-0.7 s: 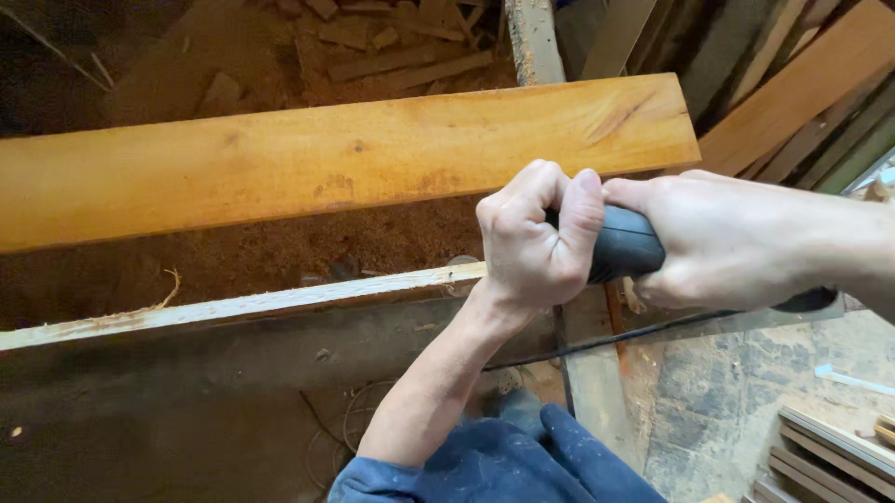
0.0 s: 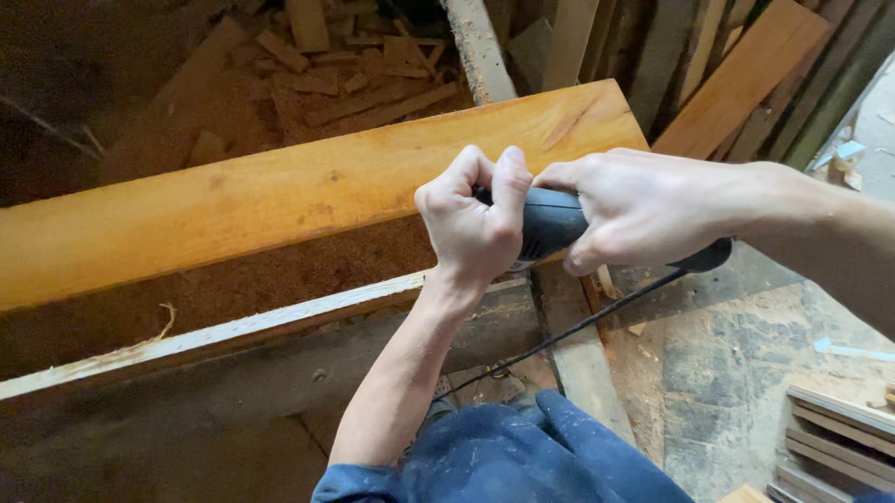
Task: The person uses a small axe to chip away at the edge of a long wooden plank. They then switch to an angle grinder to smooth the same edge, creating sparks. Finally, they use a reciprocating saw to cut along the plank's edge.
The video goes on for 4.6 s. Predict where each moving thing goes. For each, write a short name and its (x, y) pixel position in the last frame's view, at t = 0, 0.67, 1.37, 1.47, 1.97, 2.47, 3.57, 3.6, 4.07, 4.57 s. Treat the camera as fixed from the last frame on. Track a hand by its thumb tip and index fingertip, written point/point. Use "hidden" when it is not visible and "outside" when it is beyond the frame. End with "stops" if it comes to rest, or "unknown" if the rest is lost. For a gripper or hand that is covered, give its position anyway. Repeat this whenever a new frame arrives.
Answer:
dark grey corded electric drill: (557, 224) (663, 224) (893, 327) (876, 316) (804, 281) (763, 257) (745, 211) (745, 209) (744, 207) (750, 201)
long wooden plank with pale edge: (350, 310) (350, 310) (411, 287) (407, 301) (323, 337) (354, 311) (358, 303) stops
left hand: (513, 153)/(495, 198) (493, 140)/(509, 135) (503, 267)/(484, 247) (488, 269)/(478, 263) (391, 306)/(380, 297) (542, 263)/(524, 244) (556, 253)/(541, 239) stops
right hand: (573, 269)/(557, 224) (688, 293)/(661, 201) outside (888, 390)/(885, 360) (836, 354)/(831, 324) (778, 305)/(769, 249) (761, 258)/(759, 228) (763, 257)/(759, 228) (760, 255)/(756, 216) (767, 247)/(758, 210)

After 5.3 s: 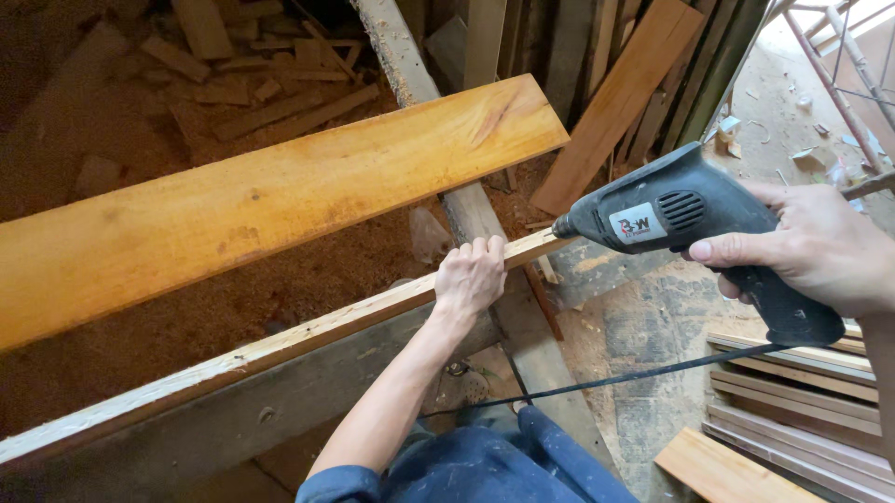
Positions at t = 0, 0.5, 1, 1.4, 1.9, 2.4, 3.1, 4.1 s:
dark grey corded electric drill: (678, 210) (676, 209) (670, 203) (651, 184) (648, 178) (625, 179) (624, 192) (623, 191)
long wooden plank with pale edge: (305, 342) (305, 342) (307, 341) (312, 350) (325, 338) (325, 349) (363, 345) (363, 345)
left hand: (496, 263)/(489, 258) (495, 262)/(487, 258) (495, 262)/(488, 257) (500, 273)/(485, 257) (499, 269)/(479, 250) (514, 277)/(481, 257) (563, 184)/(565, 151) (597, 143)/(599, 150)
right hand: (697, 256)/(697, 233) (694, 255)/(694, 231) (681, 246)/(678, 216) (675, 228)/(668, 205) (672, 221)/(677, 207) (666, 221)/(668, 213) (658, 233)/(655, 216) (649, 234)/(651, 220)

